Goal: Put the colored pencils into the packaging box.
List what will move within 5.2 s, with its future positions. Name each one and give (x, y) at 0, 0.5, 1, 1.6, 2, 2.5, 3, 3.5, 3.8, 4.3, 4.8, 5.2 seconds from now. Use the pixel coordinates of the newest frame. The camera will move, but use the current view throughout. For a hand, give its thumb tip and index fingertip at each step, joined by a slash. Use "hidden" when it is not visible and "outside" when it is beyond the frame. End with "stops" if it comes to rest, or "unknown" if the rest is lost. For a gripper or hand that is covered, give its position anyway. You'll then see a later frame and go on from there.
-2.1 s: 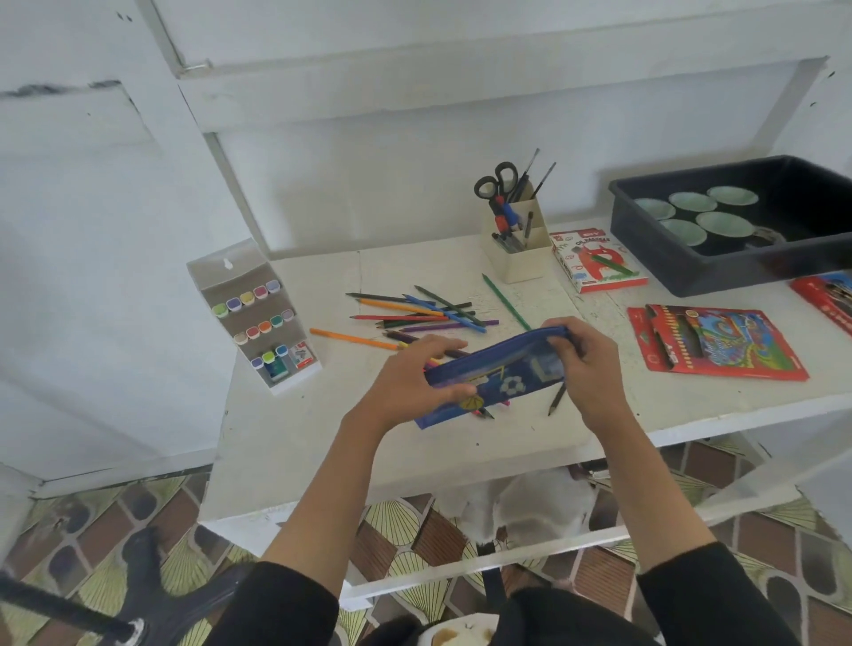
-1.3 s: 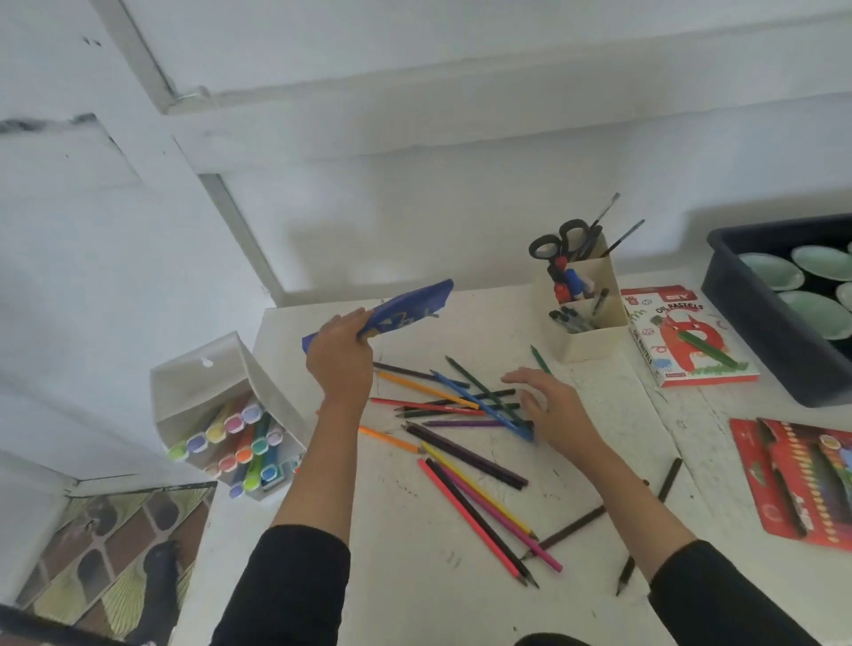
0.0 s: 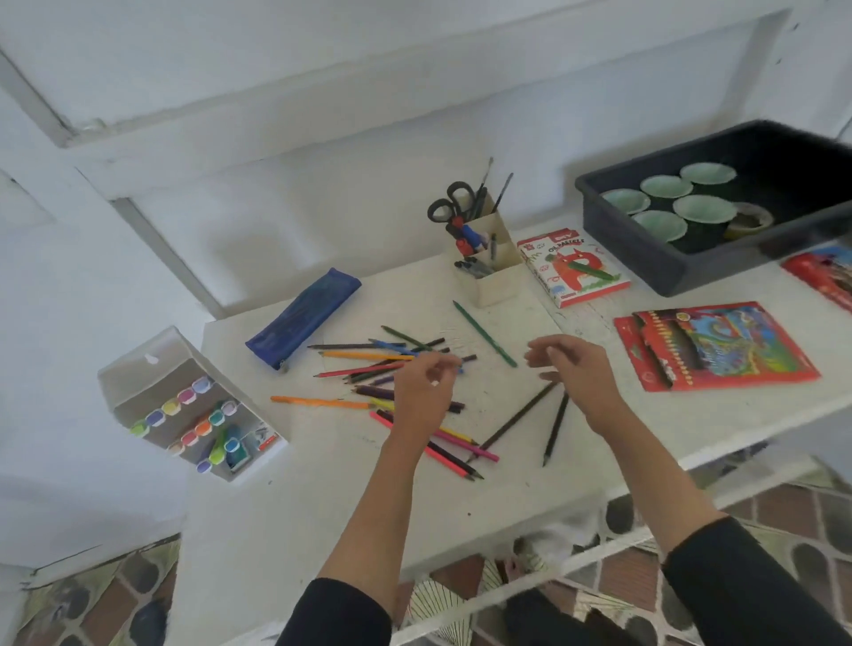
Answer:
red colored pencil box: (716, 346) (716, 346) (704, 343) (706, 319) (692, 328) (537, 383) (327, 529) (336, 516) (332, 511) (313, 532) (311, 519) (311, 520)
black pencil: (556, 424) (556, 424) (556, 424) (556, 424) (556, 424) (556, 424) (556, 424) (573, 412) (555, 399) (422, 487) (386, 525) (390, 523)
left hand: (446, 367)/(462, 362) (620, 386)/(637, 380) (676, 361)/(659, 369) (635, 295)/(641, 303) (645, 293)/(644, 270) (591, 428)/(474, 354) (352, 596)/(284, 483) (332, 581)/(324, 464) (331, 575)/(307, 464) (307, 602)/(280, 487) (301, 582)/(255, 495) (285, 569)/(253, 498)
right hand: (554, 351)/(529, 346) (759, 372)/(736, 362) (751, 333)/(748, 309) (752, 328)/(744, 306) (716, 300)/(707, 298) (547, 379)/(532, 345) (494, 419)/(489, 422) (575, 436)/(580, 449) (565, 422)/(568, 437) (445, 482)/(453, 487) (391, 525)/(375, 525) (395, 525)/(393, 512)

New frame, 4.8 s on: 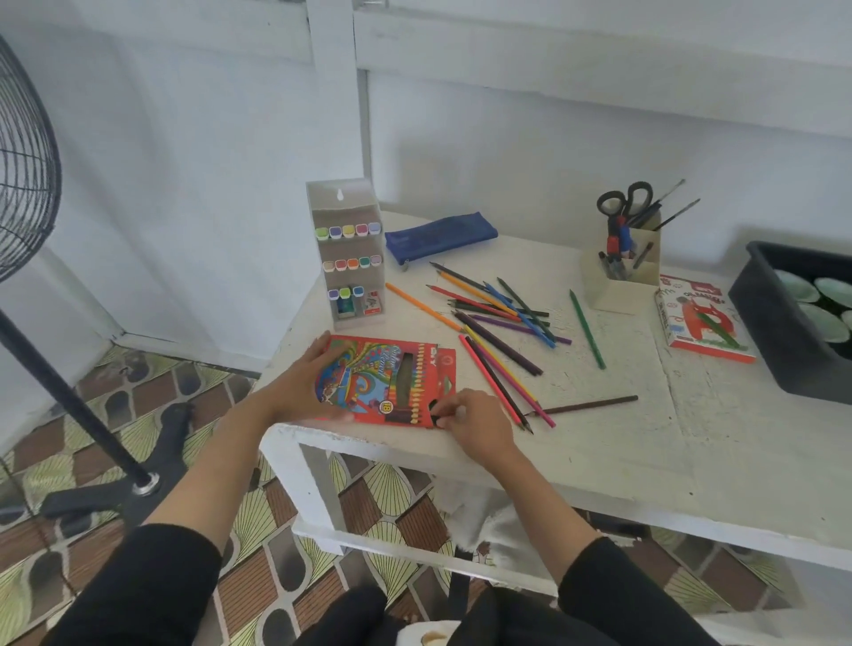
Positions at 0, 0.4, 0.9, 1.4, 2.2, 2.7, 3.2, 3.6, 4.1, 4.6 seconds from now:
brown pencil: (583, 405) (583, 405) (583, 405) (583, 405) (615, 390) (573, 344) (494, 377) (449, 399) (440, 421) hidden
left hand: (359, 416)/(349, 341) (359, 395)/(347, 342) (365, 413)/(349, 346) stops
right hand: (440, 421)/(429, 414) (443, 424)/(447, 414) (442, 426)/(433, 420) (537, 380)/(524, 375) (616, 389)/(613, 387) (578, 332)/(575, 317) (552, 371)/(539, 368) (470, 399)/(473, 396) (445, 424)/(443, 411) (463, 408)/(458, 405)

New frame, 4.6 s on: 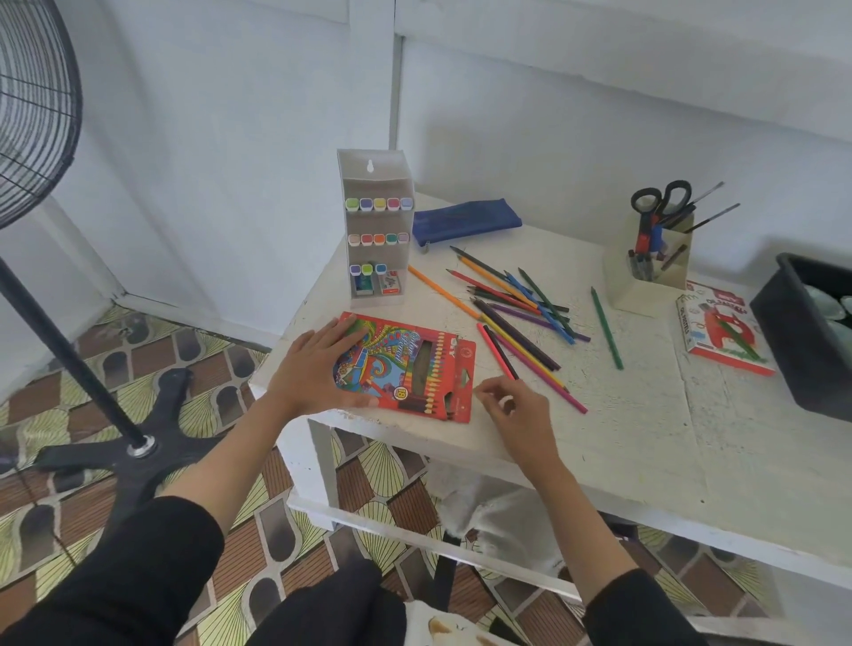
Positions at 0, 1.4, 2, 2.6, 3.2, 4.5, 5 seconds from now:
bright red pencil: (497, 353) (510, 380) (452, 403) (445, 396) hidden hidden hidden
dark navy pencil: (503, 354) (503, 354) (503, 354) (503, 354) (511, 366) (443, 390) hidden
right hand: (479, 397)/(475, 394) (563, 404)/(559, 409) (467, 398)/(461, 390) (449, 400)/(447, 393) (548, 402)/(554, 398) (455, 392)/(459, 378) (470, 381)/(464, 377)

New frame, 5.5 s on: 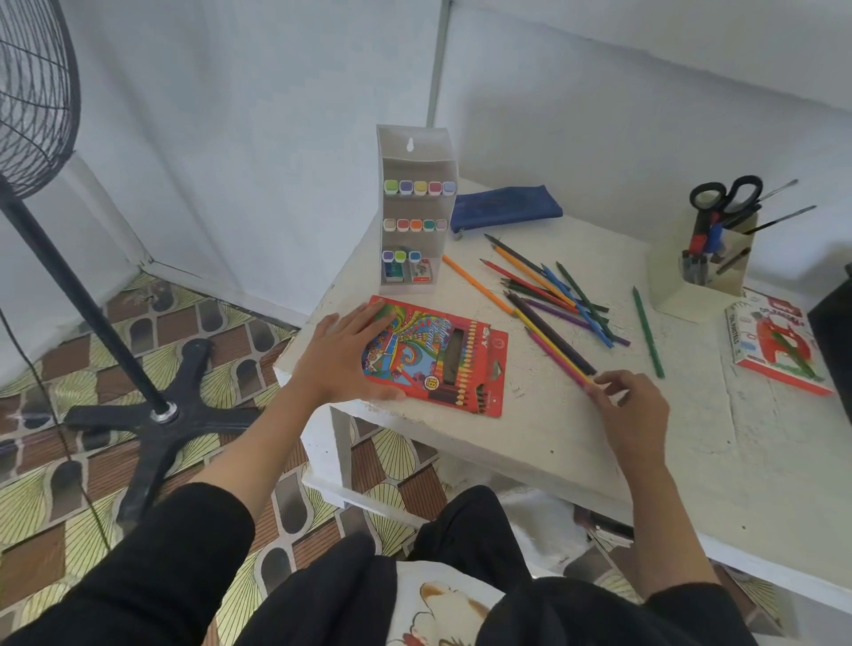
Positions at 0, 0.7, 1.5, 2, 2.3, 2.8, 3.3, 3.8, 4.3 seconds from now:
magenta pencil: (562, 362) (548, 358) (565, 381) (557, 376) (523, 382) (489, 395) hidden hidden hidden
orange pencil: (478, 285) (478, 285) (478, 285) (478, 285) (478, 285) (478, 285) (478, 285) (473, 281) (494, 301)
right hand: (589, 386)/(595, 385) (547, 355)/(555, 357) (627, 352)/(622, 347) (609, 370)/(605, 367) (532, 380)/(531, 376) (484, 386)/(491, 376) (518, 324)/(514, 320) (502, 305)/(503, 304) (522, 339)/(522, 335)

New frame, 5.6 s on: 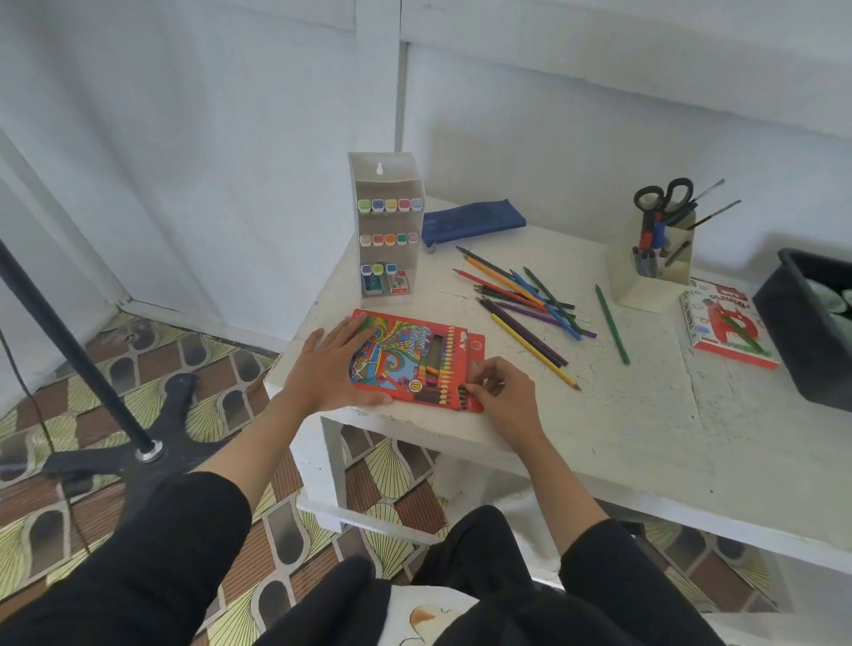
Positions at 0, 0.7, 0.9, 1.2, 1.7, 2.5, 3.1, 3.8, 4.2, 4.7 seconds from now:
yellow pencil: (535, 352) (535, 352) (535, 352) (535, 352) (532, 349) (523, 373) (476, 379) hidden hidden hidden
dark charcoal pencil: (520, 332) (520, 332) (520, 332) (520, 332) (520, 332) (520, 332) (520, 332) (520, 332) (478, 306) (499, 335)
right hand: (468, 385)/(474, 380) (465, 385)/(467, 376) (465, 384)/(469, 376) (468, 385)/(468, 376) (569, 381)/(572, 370) (578, 389)/(573, 384) (475, 376)/(473, 373) (511, 334)/(506, 330) (500, 324)/(502, 316) (515, 320)/(521, 306)

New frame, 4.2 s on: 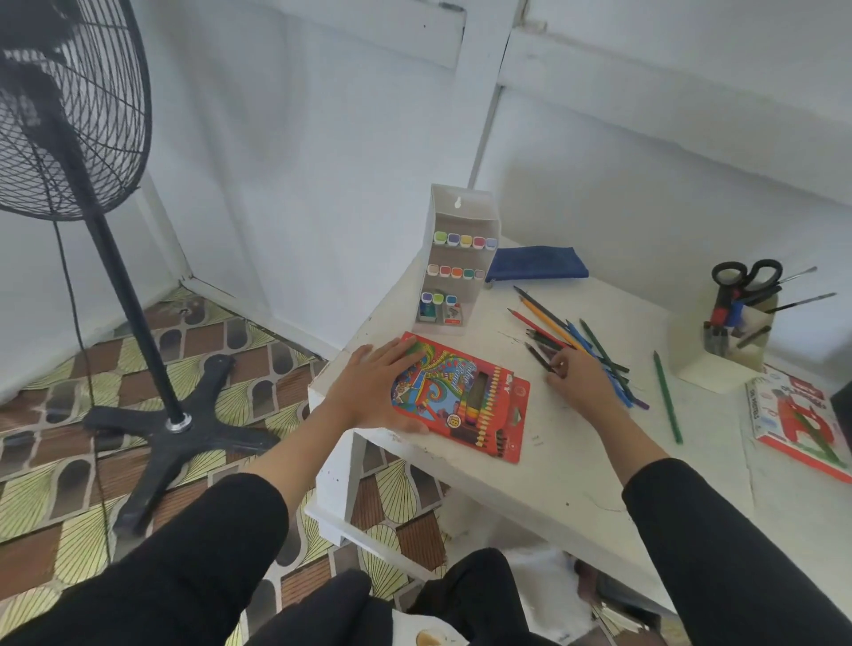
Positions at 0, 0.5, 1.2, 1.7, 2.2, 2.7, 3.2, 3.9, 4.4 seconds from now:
red colored pencil box: (458, 397) (457, 396) (458, 394) (456, 394) (458, 394) (471, 407) (490, 396) stops
dark charcoal pencil: (542, 360) (560, 402) (542, 401) (514, 418) (514, 420) (525, 428) hidden hidden hidden
green pencil: (667, 397) (667, 397) (667, 397) (667, 397) (667, 397) (667, 397) (667, 397) (650, 393) (649, 395)
left hand: (431, 422)/(426, 348) (431, 421)/(425, 349) (432, 419)/(425, 349) (431, 419)/(424, 348) (432, 422)/(426, 348) (444, 437)/(438, 355) (474, 423)/(449, 354) (453, 383)/(422, 360) (472, 381)/(436, 353)
right hand: (548, 374)/(551, 365) (566, 374)/(574, 360) (570, 396)/(569, 394) (519, 420)/(516, 400) (513, 422)/(515, 399) (518, 427)/(518, 404) (604, 405)/(604, 386) (648, 372)/(657, 378) (656, 381)/(657, 366)

